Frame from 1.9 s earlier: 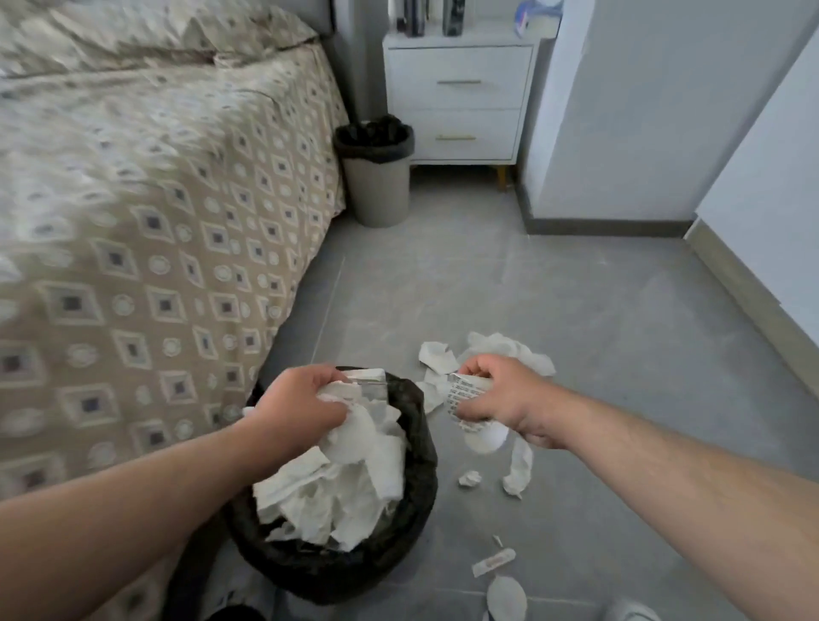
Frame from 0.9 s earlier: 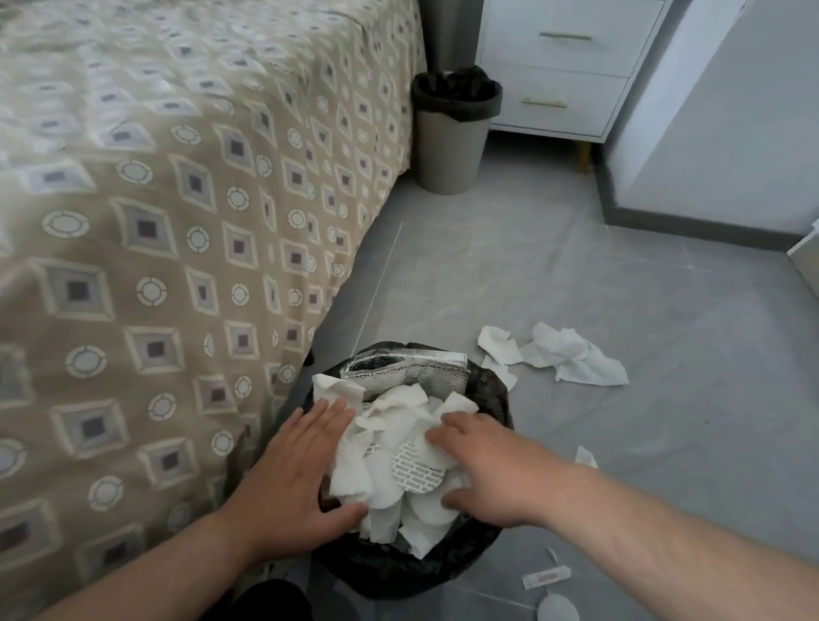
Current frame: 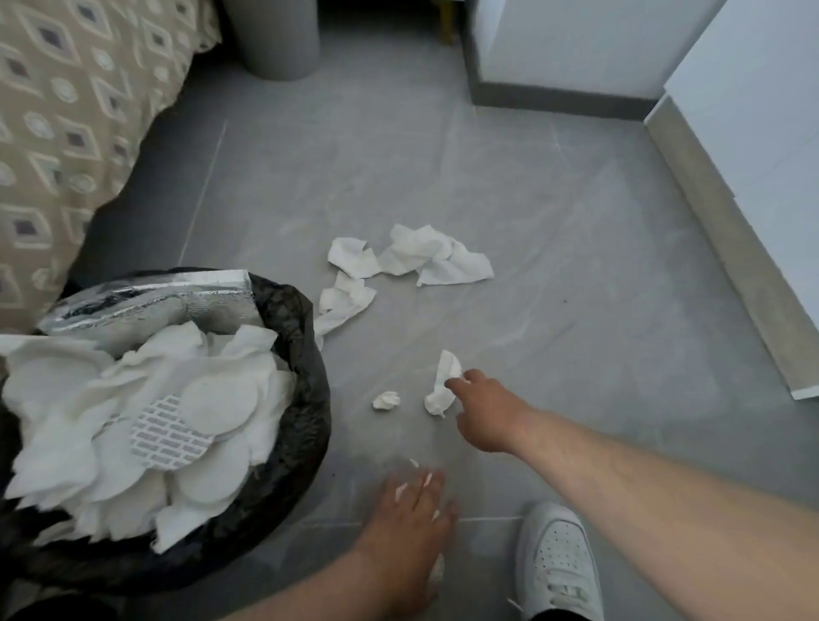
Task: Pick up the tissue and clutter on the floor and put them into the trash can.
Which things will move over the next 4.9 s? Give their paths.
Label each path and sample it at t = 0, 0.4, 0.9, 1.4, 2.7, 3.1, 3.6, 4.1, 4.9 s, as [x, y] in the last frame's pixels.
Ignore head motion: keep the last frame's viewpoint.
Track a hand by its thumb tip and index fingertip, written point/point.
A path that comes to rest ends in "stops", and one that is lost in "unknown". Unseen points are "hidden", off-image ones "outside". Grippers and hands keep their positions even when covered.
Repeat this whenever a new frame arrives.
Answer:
twisted white tissue: [443, 383] [425, 399] hidden hidden [302, 391] [221, 415] stops
round white pad: [436, 570] [431, 569] [437, 568] [442, 566] [120, 402] [106, 406] [106, 406] [106, 406] hidden
crumpled white tissue pieces: [348, 279] [348, 279] [348, 279] [348, 279] [348, 279] [348, 279] [348, 279] [348, 279] [353, 262]
left hand: [436, 575]/[448, 500] [415, 576]/[409, 574] [418, 586]/[415, 587] [429, 555]/[435, 544] [131, 414]/[124, 347] [74, 433]/[94, 366] [54, 444]/[102, 397] [428, 283]/[395, 277] [379, 304]/[366, 261]
right hand: [461, 411]/[448, 383] [434, 403]/[422, 394] [413, 421]/[404, 414] [414, 461]/[415, 456] [239, 378]/[226, 374] [173, 343]/[192, 318] [187, 428]/[168, 366] [474, 308]/[465, 288] [416, 275]/[424, 234]

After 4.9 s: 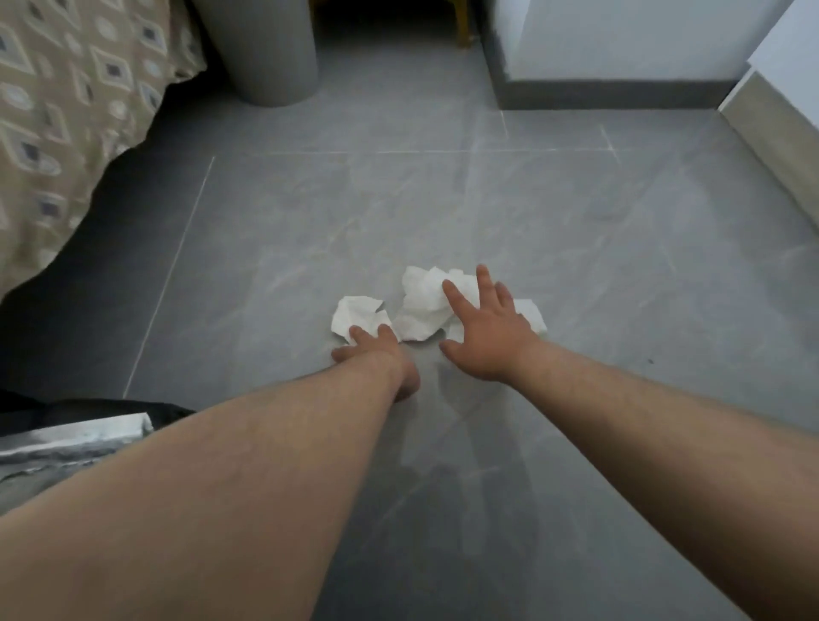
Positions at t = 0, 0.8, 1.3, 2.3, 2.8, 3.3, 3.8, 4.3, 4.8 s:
crumpled white tissue pieces: [360, 320] [416, 359] [354, 351] [257, 431] [252, 432] [277, 504] [300, 360] outside outside
large crumpled white tissue bunch: [448, 301] [509, 397] [550, 439] [449, 618] [452, 615] [452, 609] [486, 483] outside outside
round white pad: hidden hidden [459, 586] [431, 617] [433, 616] [435, 613] [457, 461] hidden outside
round seal with printed back: hidden hidden [283, 486] [292, 515] [297, 529] [326, 490] [311, 389] hidden outside
left hand: [394, 380]/[376, 319] [393, 359]/[395, 353] [340, 362]/[341, 357] [323, 466]/[297, 425] [326, 480]/[293, 452] [313, 487]/[316, 484] [330, 357]/[325, 328] unknown
right hand: [442, 339]/[449, 281] [528, 422]/[517, 422] [571, 436]/[550, 422] outside/[454, 581] [459, 620]/[463, 598] [463, 616]/[467, 596] [482, 503]/[474, 461] unknown

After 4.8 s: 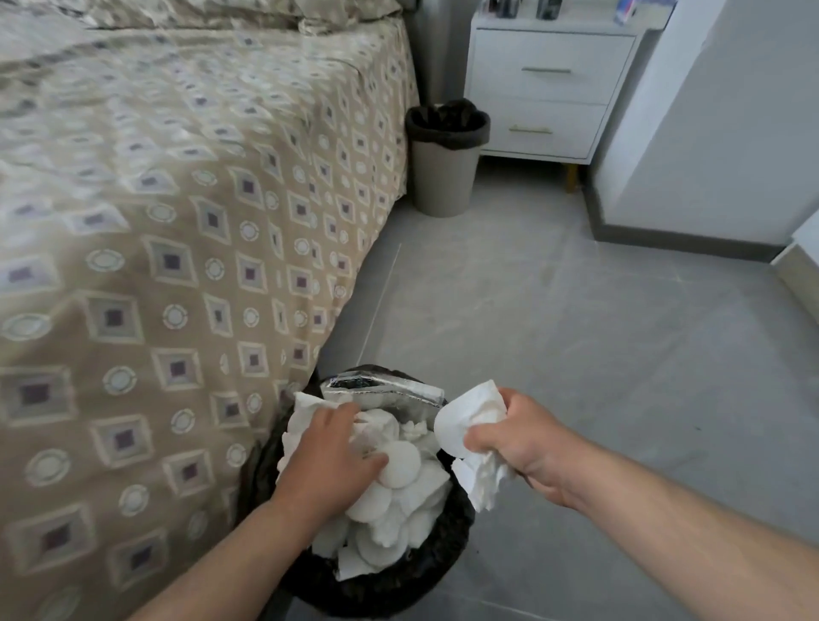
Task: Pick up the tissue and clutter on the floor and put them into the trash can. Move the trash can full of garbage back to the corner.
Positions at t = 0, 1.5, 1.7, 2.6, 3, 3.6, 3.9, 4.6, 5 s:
black-lined trash can full of tissues: [365, 497] [365, 497] [365, 497] [365, 497] [365, 497] [365, 497] [365, 497] [365, 497] [399, 481]
white wrapper strip with red text: outside outside outside outside outside [425, 417] [418, 434] [437, 446] [437, 446]
large crumpled white tissue bunch: [476, 439] [368, 459] [383, 454] stops
left hand: [385, 450]/[362, 402] [368, 531]/[358, 426] [408, 508]/[420, 400] outside outside [336, 477]/[337, 454] [347, 508]/[339, 493] [307, 482]/[296, 440] [318, 449]/[323, 465]
right hand: [468, 443]/[466, 415] [376, 518]/[379, 429] [474, 458]/[471, 429] outside outside [438, 445]/[441, 462] [418, 454]/[418, 463] [448, 438]/[433, 444] [494, 436]/[487, 469]

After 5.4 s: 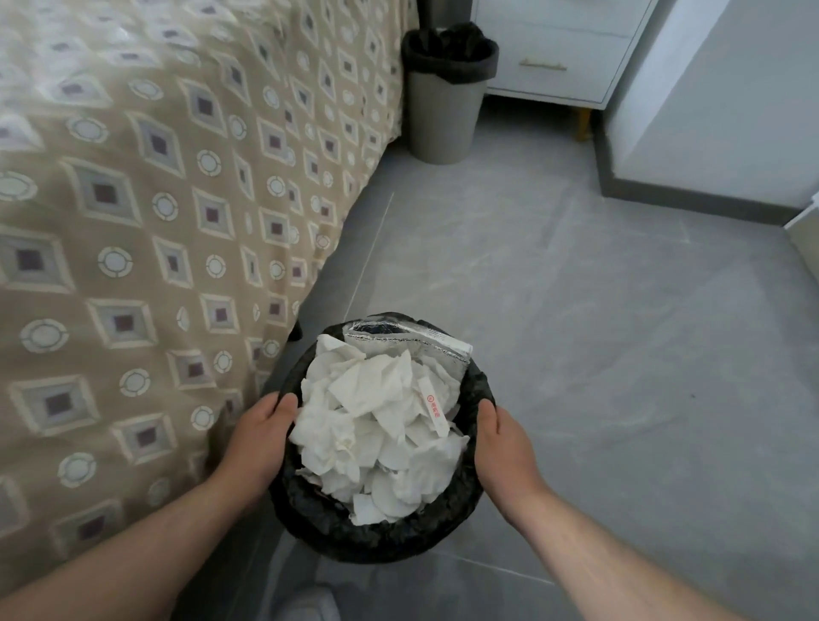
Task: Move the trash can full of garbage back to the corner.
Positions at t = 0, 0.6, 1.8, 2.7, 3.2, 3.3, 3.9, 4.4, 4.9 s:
black-lined trash can full of tissues: [381, 435] [515, 115] hidden hidden hidden hidden hidden hidden outside
left hand: [294, 395]/[306, 413] [353, 36]/[347, 109] unknown
right hand: [486, 396]/[465, 418] [716, 53]/[676, 133] unknown

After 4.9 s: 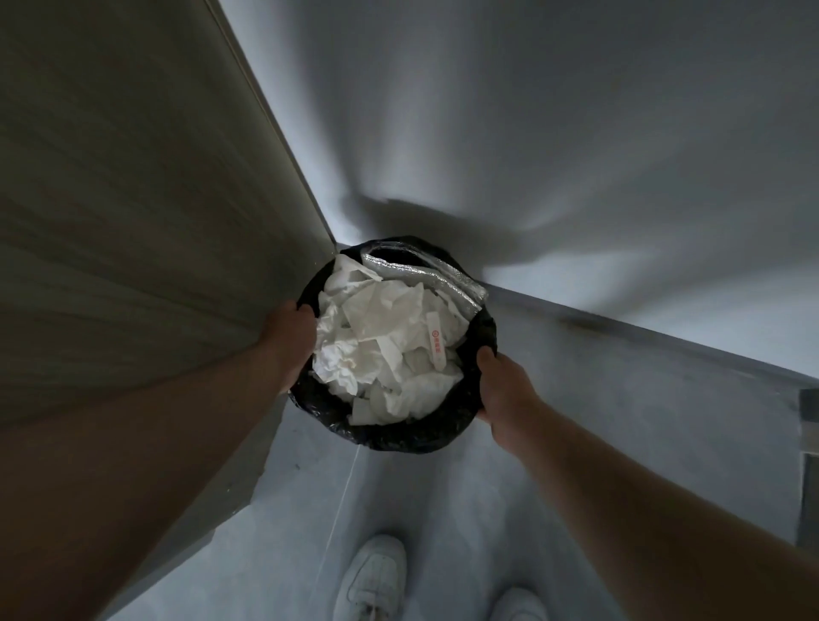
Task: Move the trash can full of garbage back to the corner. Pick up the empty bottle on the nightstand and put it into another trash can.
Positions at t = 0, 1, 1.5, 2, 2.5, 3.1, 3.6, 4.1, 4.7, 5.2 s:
black-lined trash can full of tissues: [393, 343] [368, 359] [368, 359] [368, 359] hidden hidden hidden hidden hidden hidden
left hand: [305, 310]/[311, 319] [321, 293]/[313, 281] unknown
right hand: [482, 351]/[470, 365] [489, 340]/[513, 335] unknown

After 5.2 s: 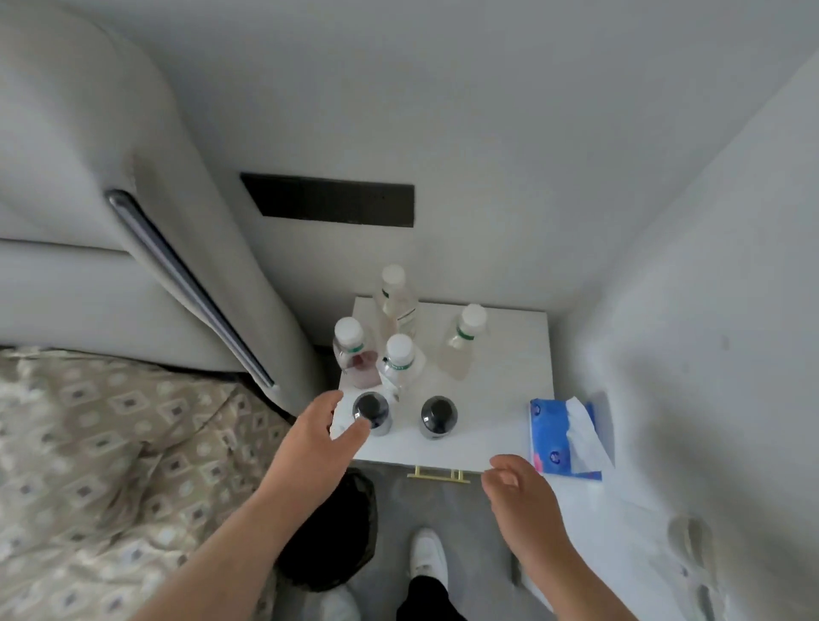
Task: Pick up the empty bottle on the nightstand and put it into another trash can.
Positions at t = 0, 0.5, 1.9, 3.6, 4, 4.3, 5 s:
gray bottle with black cap: [371, 412] [376, 408] [258, 586] hidden hidden hidden hidden
small clear bottle with white cap: hidden hidden [343, 430] [343, 430] [343, 430] [343, 430] [327, 424]
left hand: [367, 416]/[343, 389] [378, 407]/[371, 386] [223, 619]/[204, 579] [310, 503]/[311, 496] [309, 502]/[308, 496] [314, 462]/[310, 455] [344, 426]/[338, 427]
right hand: [488, 478]/[484, 463] [460, 432]/[470, 407] [419, 437]/[428, 413] [336, 496]/[337, 491] [316, 504]/[316, 495] [336, 483]/[327, 480] [403, 424]/[404, 411]

